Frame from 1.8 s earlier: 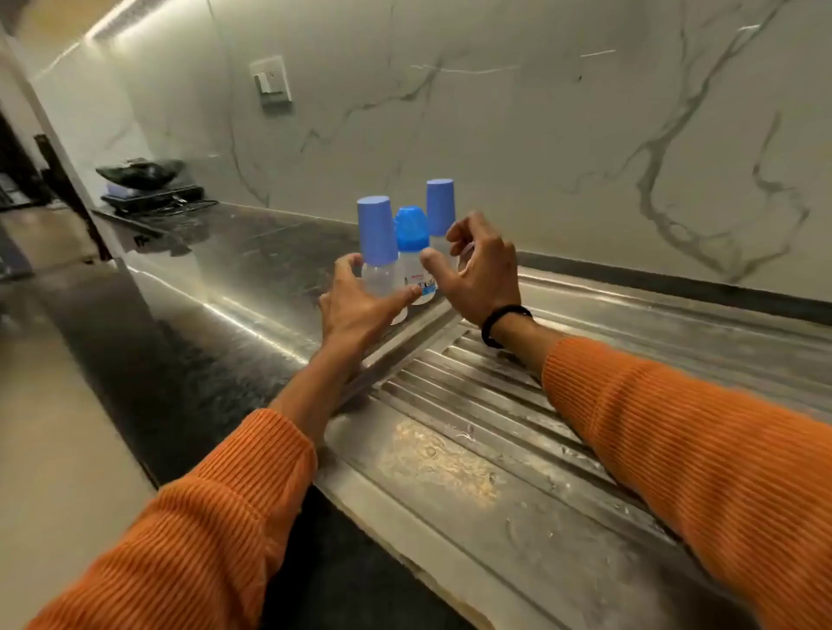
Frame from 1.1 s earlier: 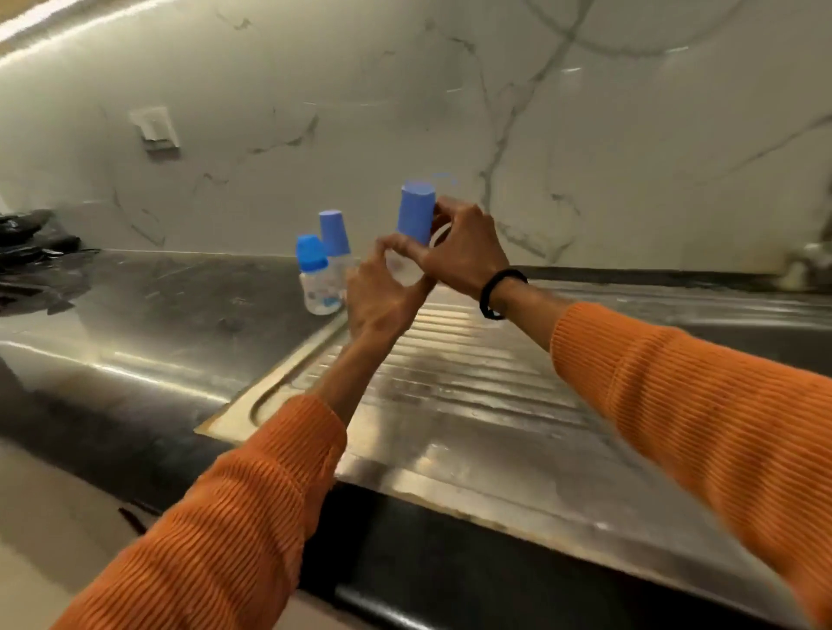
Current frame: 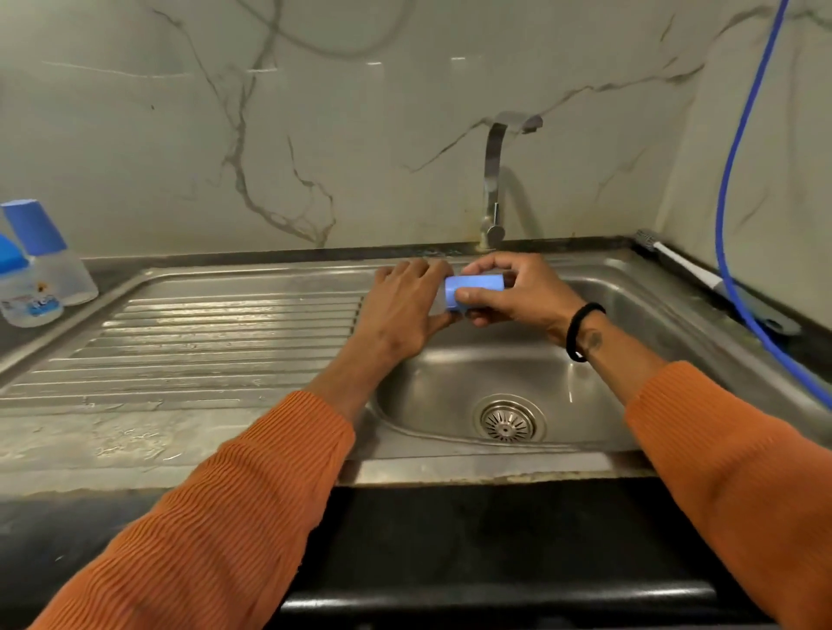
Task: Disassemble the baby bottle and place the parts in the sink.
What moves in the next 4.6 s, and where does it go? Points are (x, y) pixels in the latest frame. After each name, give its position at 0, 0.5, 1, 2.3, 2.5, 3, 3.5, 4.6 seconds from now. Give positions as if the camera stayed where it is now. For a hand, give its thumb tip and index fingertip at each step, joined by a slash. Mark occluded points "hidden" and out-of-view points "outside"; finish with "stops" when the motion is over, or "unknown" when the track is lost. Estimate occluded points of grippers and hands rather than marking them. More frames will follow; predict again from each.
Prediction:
tall periwinkle bottle cap: (478, 288) (487, 268) (509, 345) (509, 420) stops
plain clear bottle body: (438, 299) (418, 295) (421, 295) (443, 309) (448, 319) (447, 320) (440, 315) (448, 329)
periwinkle screw ring: (451, 292) (447, 289) (435, 276) (460, 292) (465, 307) (465, 311) (460, 306) (495, 309)
clear silicone nipple: hidden (461, 284) (445, 255) (474, 278) (475, 281) (478, 290) (481, 299) (510, 298)
left hand: (465, 309)/(445, 277) (461, 307)/(435, 279) (461, 285)/(435, 283) (470, 328)/(439, 295) (465, 340)/(448, 298) (446, 338)/(446, 303) (447, 350)/(446, 308) (466, 350)/(447, 315)
right hand: (461, 296)/(467, 279) (472, 285)/(477, 257) (489, 346)/(508, 335) (490, 259)/(476, 291) (455, 285)/(461, 310) (456, 309)/(461, 319) (460, 324)/(450, 297) (503, 322)/(484, 303)

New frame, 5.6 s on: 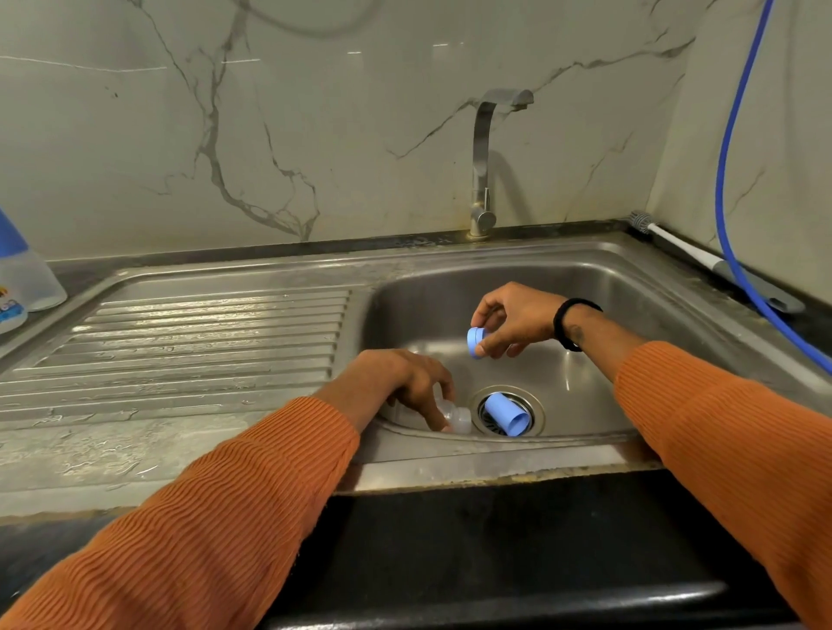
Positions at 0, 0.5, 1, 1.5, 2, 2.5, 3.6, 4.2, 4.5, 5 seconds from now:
plain clear bottle body: (439, 416) (446, 422) (452, 429) stops
periwinkle screw ring: (477, 342) (448, 288) (435, 258) (431, 233) (443, 232) (428, 226) (440, 232) (462, 299) (495, 380) (492, 406)
clear silicone nipple: hidden hidden (452, 259) (449, 236) hidden hidden hidden (426, 282) (437, 365) (467, 378)
left hand: (447, 435)/(451, 400) (455, 315)/(450, 260) (448, 273)/(440, 249) (439, 231)/(444, 226) (450, 232)/(458, 225) (434, 225)/(449, 231) (444, 227)/(451, 230) (421, 273)/(424, 269) (431, 353)/(436, 346) (446, 353)/(447, 339)
right hand: (480, 353)/(478, 330) (456, 298)/(450, 281) (459, 266)/(455, 256) (439, 240)/(438, 209) (457, 235)/(459, 229) (439, 231)/(441, 219) (447, 238)/(461, 218) (470, 310)/(461, 295) (505, 378)/(502, 372) (498, 398)/(503, 390)

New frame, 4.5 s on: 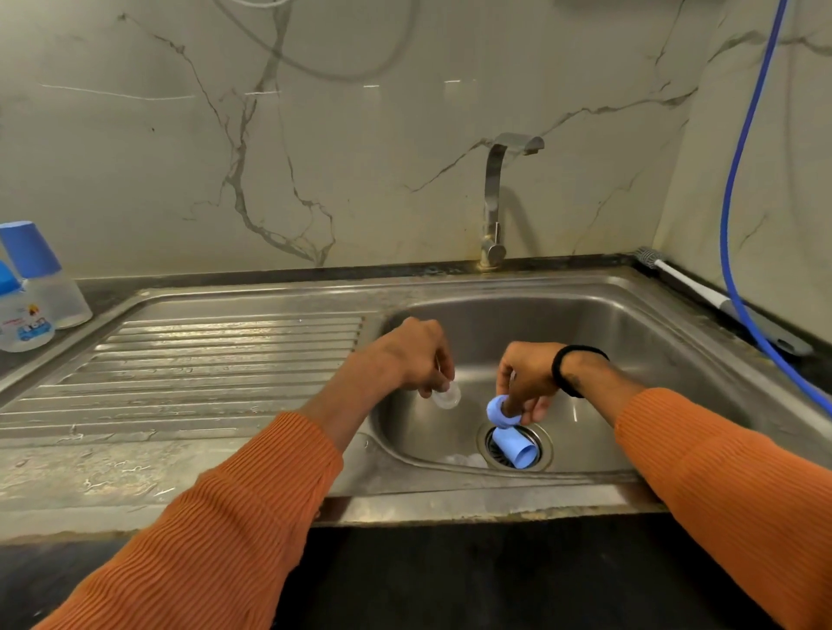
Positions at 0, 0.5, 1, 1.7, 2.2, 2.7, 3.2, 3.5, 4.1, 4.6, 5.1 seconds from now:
periwinkle screw ring: (503, 410) (500, 436) (497, 444) stops
clear silicone nipple: (446, 394) (480, 407) stops
rounded blue bottle cap: (5, 277) (5, 277) (5, 277) (5, 277) outside (178, 247) (522, 306) (519, 312) (510, 320) (508, 305) (545, 423)
printed clear bottle body: (22, 322) (22, 322) (22, 322) (19, 320) (18, 319) (146, 268) (491, 315) (479, 322) (475, 339) (470, 328) (460, 333)
sky blue screw ring: outside outside outside outside outside (153, 258) (501, 310) (491, 317) (486, 330) (481, 321) (476, 325)
left hand: (441, 383)/(446, 376) (456, 383)/(456, 368) (458, 341)/(450, 329) (19, 280)/outside (36, 300)/outside (159, 297)/(134, 244) (516, 337)/(486, 302) (506, 338)/(481, 301) (487, 346)/(479, 311) (488, 345)/(472, 317) (488, 352)/(467, 308)
right hand: (513, 409)/(510, 403) (506, 429)/(511, 421) (457, 340)/(457, 342) (135, 295)/(129, 294) (41, 281)/(20, 264) (141, 240)/(188, 240) (514, 307)/(502, 298) (508, 304)/(500, 302) (502, 330)/(496, 308) (503, 338)/(497, 297) (538, 446)/(540, 422)

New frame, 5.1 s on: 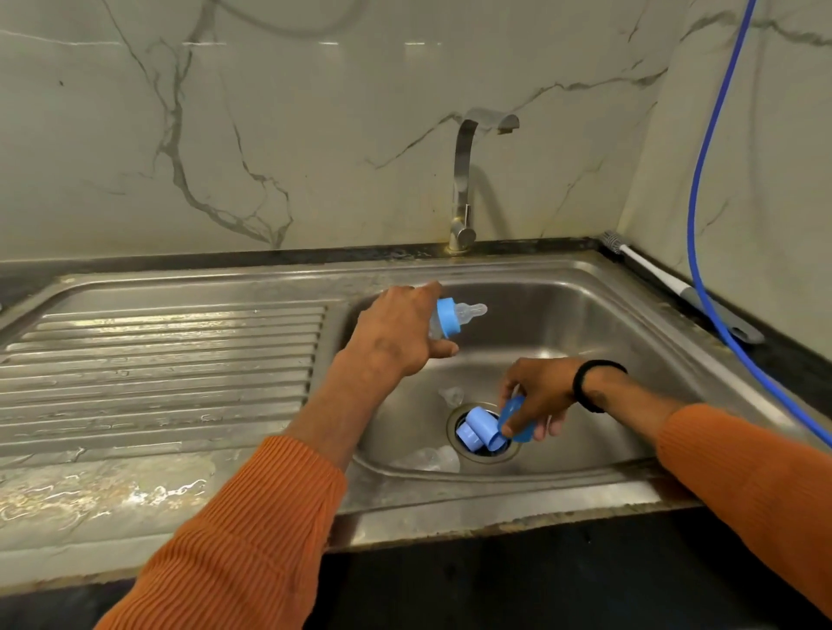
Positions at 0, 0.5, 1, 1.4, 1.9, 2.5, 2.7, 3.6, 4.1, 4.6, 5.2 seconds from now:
rounded blue bottle cap: (517, 417) (488, 453) stops
printed clear bottle body: (430, 323) (446, 331) (467, 336) (470, 336) (478, 319) (484, 349) (475, 340) (434, 440) (460, 428) stops
sky blue screw ring: (447, 317) (460, 334) (469, 333) (465, 326) (491, 303) (500, 309) (507, 310) (499, 366) (489, 335) (468, 313) (478, 307)
clear silicone nipple: (472, 312) (485, 336) (495, 325) (503, 317) (514, 306) (523, 309) (529, 312) (516, 359) (502, 337) (486, 314) hidden
left hand: (460, 346)/(438, 299) (456, 368)/(440, 313) (455, 337)/(441, 305) (452, 344)/(438, 317) (457, 337)/(441, 278) (473, 306)/(441, 315) (452, 282)/(413, 322) (412, 422)/(403, 379) (485, 320)/(481, 337) (461, 307)/(463, 301) (470, 307)/(473, 297)
right hand: (508, 436)/(510, 411) (471, 287)/(462, 332) (462, 316)/(457, 324) (458, 323)/(455, 315) (478, 326)/(486, 288) (494, 336)/(492, 292) (498, 334)/(495, 295) (489, 389)/(487, 356) (474, 348)/(487, 318) (479, 318)/(476, 295) (483, 313)/(483, 293)

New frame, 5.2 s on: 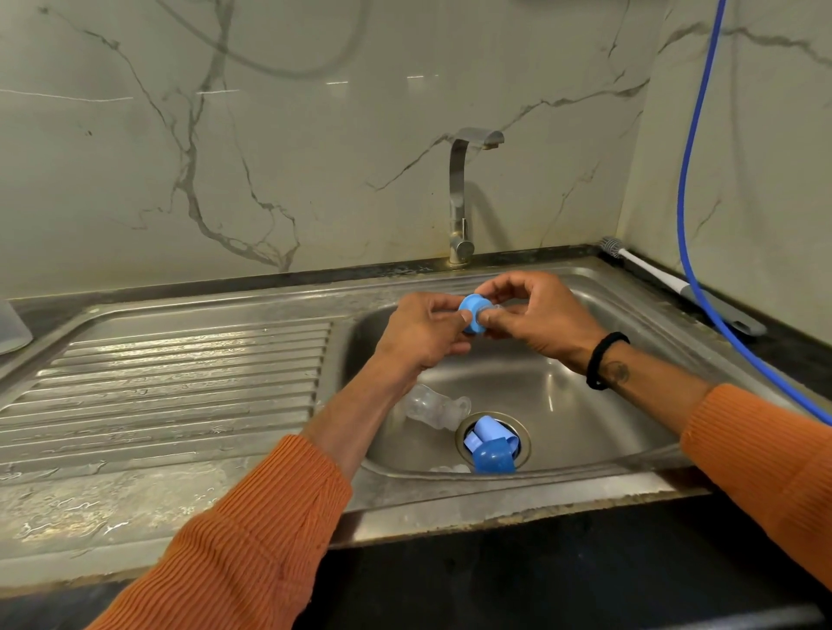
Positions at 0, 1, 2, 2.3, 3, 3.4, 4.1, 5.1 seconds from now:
sky blue screw ring: (476, 313) (485, 311) (489, 313) (479, 320) (480, 314) (472, 310) (469, 315) (504, 407)
left hand: (468, 313)/(471, 304) (477, 310)/(483, 304) (471, 312)/(482, 312) (466, 306)/(474, 316) (469, 308)/(474, 307) (463, 305)/(465, 303) (446, 305)/(446, 314) (446, 383)/(427, 365)
right hand: (481, 318)/(479, 299) (483, 319)/(484, 302) (493, 317)/(505, 298) (484, 327)/(483, 304) (489, 319)/(475, 302) (489, 313)/(471, 305) (481, 317)/(470, 300) (507, 402)/(490, 398)

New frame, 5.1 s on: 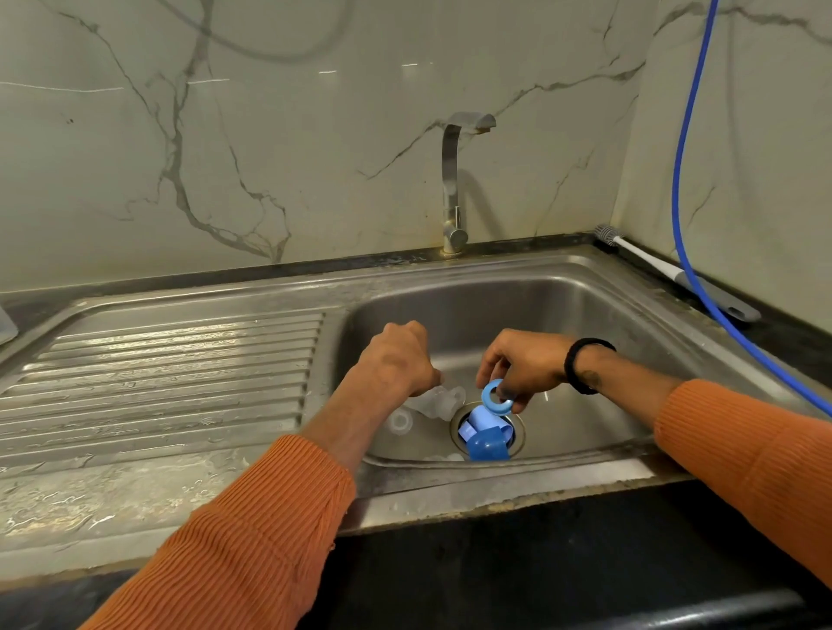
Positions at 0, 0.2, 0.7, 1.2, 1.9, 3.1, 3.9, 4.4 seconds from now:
sky blue screw ring: (498, 396) (466, 422) stops
tall periwinkle bottle cap: hidden hidden outside outside outside (406, 241) (457, 297) (482, 277)
clear bottle with periwinkle ring and nipple: (5, 326) (5, 326) (5, 326) (5, 326) outside (374, 266) (413, 310) (404, 281)
left hand: (439, 373)/(420, 355) (440, 368)/(418, 350) (438, 338)/(417, 321) (190, 296)/(180, 302) outside (368, 292)/(357, 242) (423, 319)/(410, 291) (445, 285)/(399, 271)
right hand: (501, 391)/(484, 387) (497, 394)/(467, 382) (466, 356)/(449, 347) (243, 312)/(236, 303) outside (352, 224)/(394, 260) (439, 312)/(433, 286) (465, 295)/(462, 260)

